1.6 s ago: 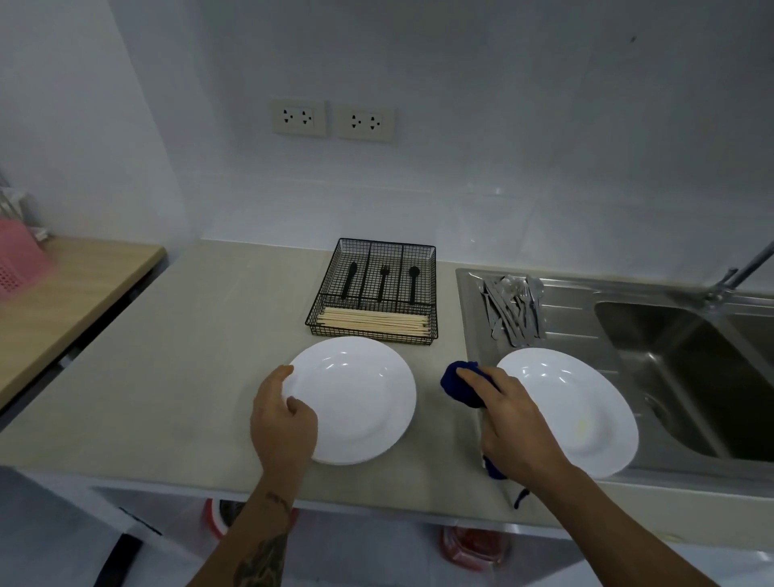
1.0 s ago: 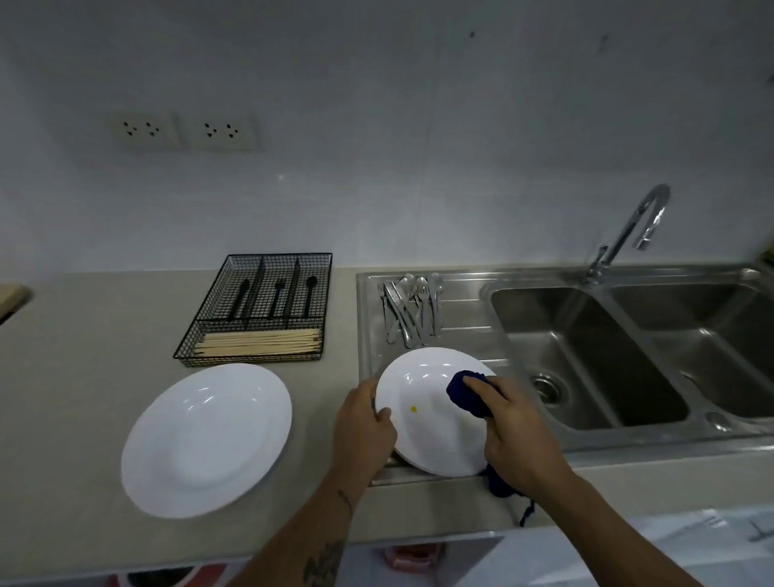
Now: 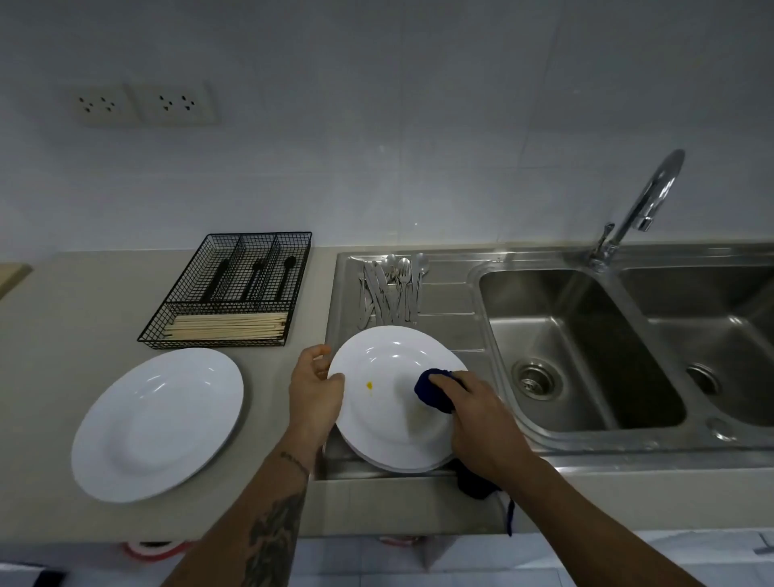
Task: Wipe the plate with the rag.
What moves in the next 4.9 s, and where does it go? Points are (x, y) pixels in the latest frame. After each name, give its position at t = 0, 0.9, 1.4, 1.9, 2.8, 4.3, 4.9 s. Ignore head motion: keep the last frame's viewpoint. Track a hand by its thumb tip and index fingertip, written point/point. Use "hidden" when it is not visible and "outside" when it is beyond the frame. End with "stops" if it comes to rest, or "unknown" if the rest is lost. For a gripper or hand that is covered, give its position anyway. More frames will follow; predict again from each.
dark blue rag: (438, 392) (382, 326) (384, 272) (310, 272) (404, 308) (308, 325) (394, 286)
white plate: (398, 396) (362, 334) (331, 311) (346, 302) (354, 329) (353, 281) (350, 297)
left hand: (338, 380)/(330, 349) (318, 301)/(316, 274) (296, 268)/(294, 243) (301, 256)/(304, 231) (330, 256)/(344, 218) (306, 227)/(313, 207) (308, 236)/(315, 208)
right hand: (457, 420)/(434, 372) (377, 354)/(382, 312) (366, 306)/(386, 257) (300, 291)/(318, 240) (395, 279)/(413, 219) (304, 305)/(310, 259) (381, 270)/(403, 214)

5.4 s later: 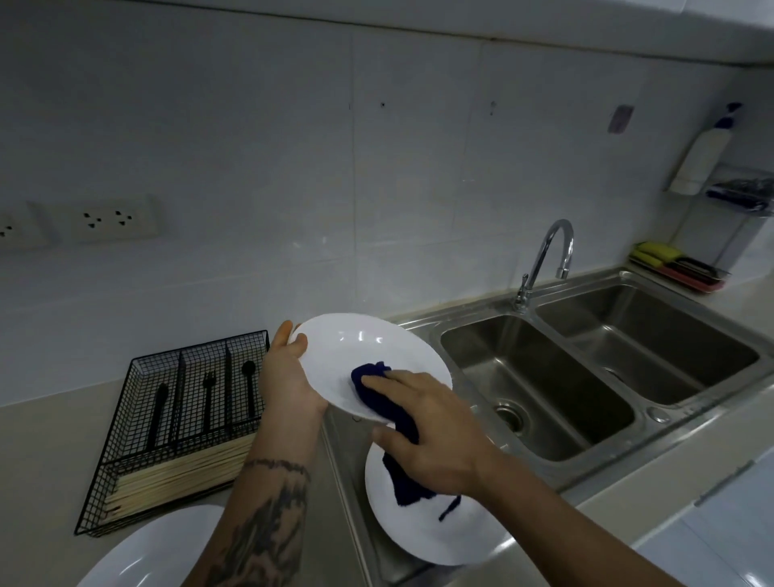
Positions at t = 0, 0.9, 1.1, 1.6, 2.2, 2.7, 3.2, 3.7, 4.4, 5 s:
dark blue rag: (393, 424) (476, 366) (439, 336) (447, 360) (441, 388) (440, 373) (445, 384) (456, 386) (446, 393) (500, 387)
white plate: (370, 367) (417, 389) (432, 399) (422, 401) (431, 378) (439, 397) (430, 401) (434, 372) (433, 404) (473, 401)
left hand: (308, 341)/(291, 324) (372, 350)/(378, 311) (391, 351)/(396, 318) (356, 359)/(357, 336) (369, 353)/(371, 334) (381, 363)/(386, 343) (373, 358)/(372, 341) (380, 346)/(391, 329) (375, 362)/(378, 347) (439, 355)/(444, 334)
right hand: (377, 423)/(366, 371) (470, 344)/(468, 297) (432, 360)/(430, 308) (440, 363)/(438, 320) (414, 437)/(414, 371) (423, 337)/(416, 302) (439, 343)/(437, 307) (429, 413)/(438, 355) (424, 352)/(420, 306) (491, 339)/(482, 295)

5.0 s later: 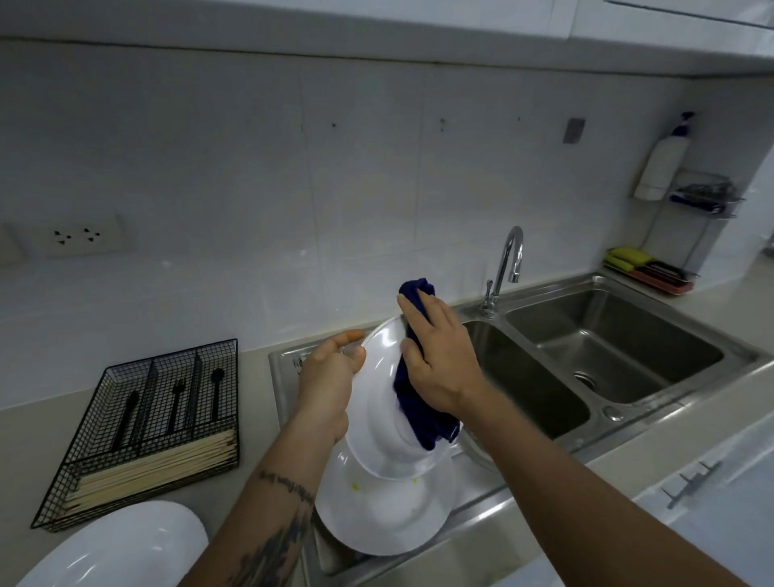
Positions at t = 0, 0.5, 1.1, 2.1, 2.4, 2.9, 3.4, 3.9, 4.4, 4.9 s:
dark blue rag: (418, 381) (421, 392) (303, 535) outside outside (380, 520) (388, 490) (385, 467) (351, 422) (313, 421)
white plate: (402, 397) (397, 362) (177, 549) outside outside (123, 502) stops
white plate: (386, 494) (386, 494) (386, 494) (386, 494) (386, 494) (386, 494) (388, 476) (385, 460) (370, 453) (350, 405)
left hand: (362, 352)/(367, 333) (330, 352)/(332, 323) (83, 571)/(68, 523) outside outside (306, 490)/(293, 454) (328, 497)/(326, 450) (339, 463)/(326, 421) (319, 433)/(319, 393) (298, 378)/(298, 349)
right hand: (408, 336)/(405, 296) (427, 342)/(419, 336) (291, 486)/(264, 467) (212, 546)/(177, 519) (251, 520)/(221, 491) (375, 464)/(352, 437) (387, 489)/(373, 439) (389, 489)/(380, 438) (351, 455)/(350, 405) (310, 440)/(305, 391)

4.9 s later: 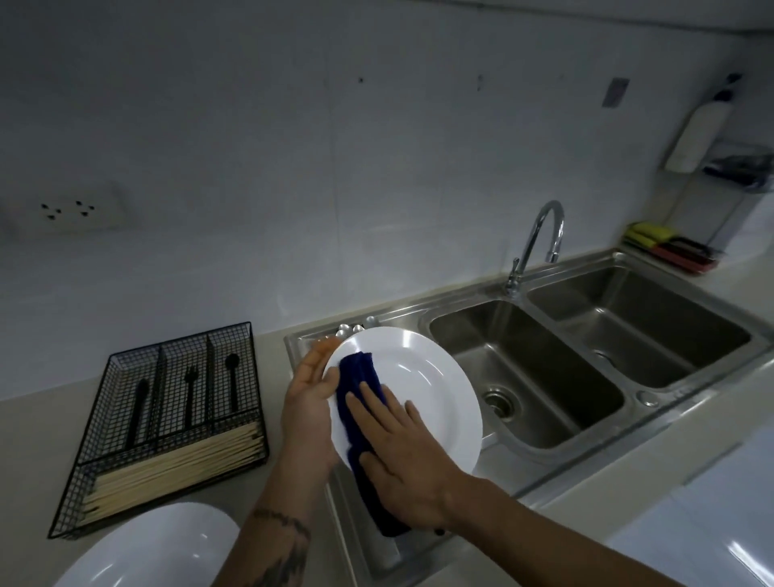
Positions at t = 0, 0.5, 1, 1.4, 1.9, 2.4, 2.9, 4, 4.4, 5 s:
dark blue rag: (363, 424) (418, 385) (439, 381) (455, 412) (392, 436) (438, 375) (407, 427) (453, 344) (478, 387) (474, 400)
white plate: (403, 405) (404, 409) (421, 408) (395, 371) (427, 378) (413, 378) (390, 338) (435, 416) (436, 417) (425, 368)
left hand: (338, 373)/(336, 341) (345, 367)/(338, 327) (365, 354)/(364, 313) (343, 338)/(332, 305) (372, 333)/(368, 309) (359, 337)/(347, 306) (335, 317)/(324, 290) (408, 353)/(418, 325) (397, 354)/(400, 332) (362, 345)/(361, 328)
right hand: (362, 445)/(350, 390) (408, 357)/(417, 305) (430, 349)/(435, 304) (465, 378)/(469, 342) (387, 410)/(378, 360) (440, 344)/(449, 298) (394, 397)/(387, 341) (441, 358)/(441, 302) (472, 363)/(477, 317) (470, 386)/(493, 337)

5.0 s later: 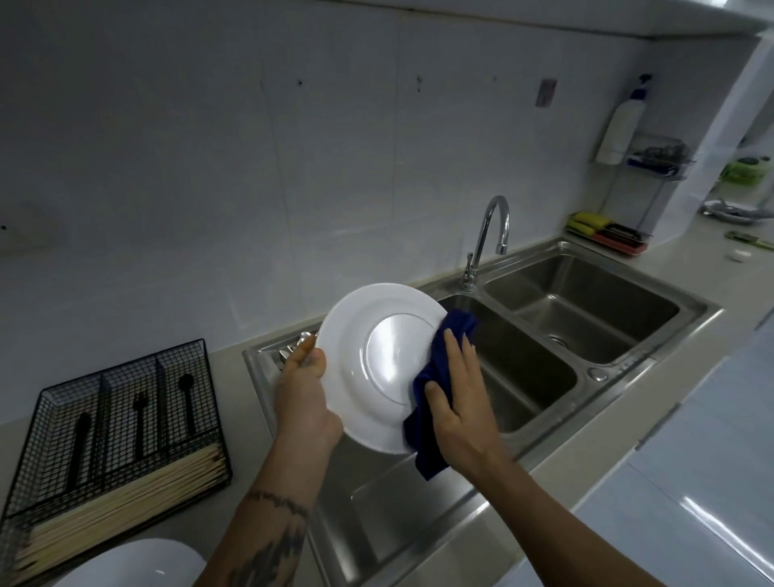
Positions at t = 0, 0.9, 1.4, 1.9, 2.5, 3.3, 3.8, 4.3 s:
dark blue rag: (435, 393) (408, 348) (439, 366) (405, 360) (406, 345) (445, 331) (455, 334) (441, 399)
white plate: (387, 367) (389, 367) (376, 344) (401, 339) (393, 361) (428, 369) (429, 353) (384, 374)
left hand: (320, 350)/(319, 333) (348, 333)/(346, 309) (305, 334)/(302, 319) (346, 327)/(349, 313) (341, 334)/(339, 315) (380, 337)/(383, 313) (387, 313)/(388, 278) (335, 326)/(327, 307)
right hand: (430, 380)/(449, 329) (400, 298)/(403, 267) (442, 323)/(447, 291) (390, 398)/(380, 349) (398, 303)/(399, 272) (430, 306)/(426, 267) (445, 286)/(435, 248) (430, 363)/(425, 351)

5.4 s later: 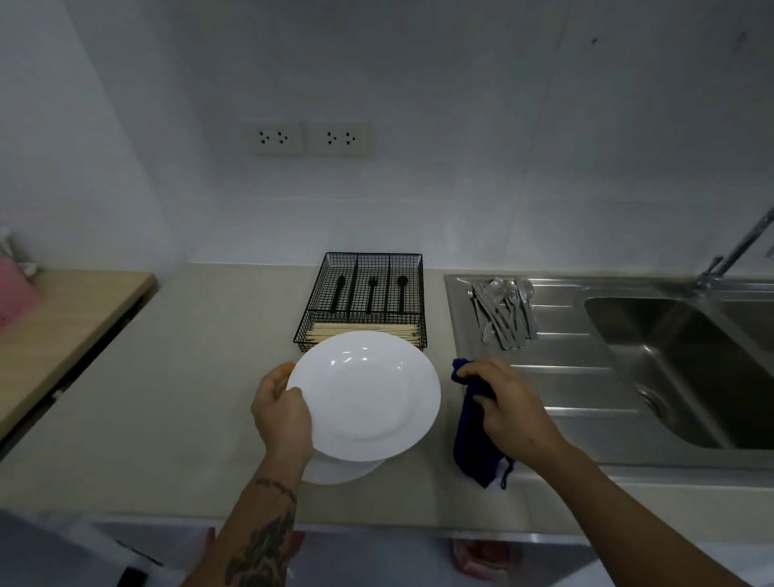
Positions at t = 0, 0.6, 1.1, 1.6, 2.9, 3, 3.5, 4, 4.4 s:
dark blue rag: (479, 430) (471, 459) (472, 465) (477, 418) (477, 418) (477, 418) (477, 418) hidden hidden
white plate: (364, 395) (337, 408) (333, 411) (338, 412) (162, 326) (157, 315) (190, 295) (236, 287) (237, 282)
left hand: (297, 398)/(295, 366) (271, 415)/(276, 384) (262, 420)/(266, 393) (267, 401)/(272, 390) (100, 303)/(112, 308) (100, 290)/(110, 296) (143, 266)/(160, 272) (198, 266)/(208, 265) (202, 260)/(210, 261)
right hand: (481, 397)/(460, 376) (455, 415)/(439, 388) (417, 408)/(418, 375) (399, 379)/(416, 362) (212, 304)/(230, 285) (204, 295)/(224, 278) (232, 280)/(251, 269) (272, 278)/(288, 269) (268, 271)/(287, 263)

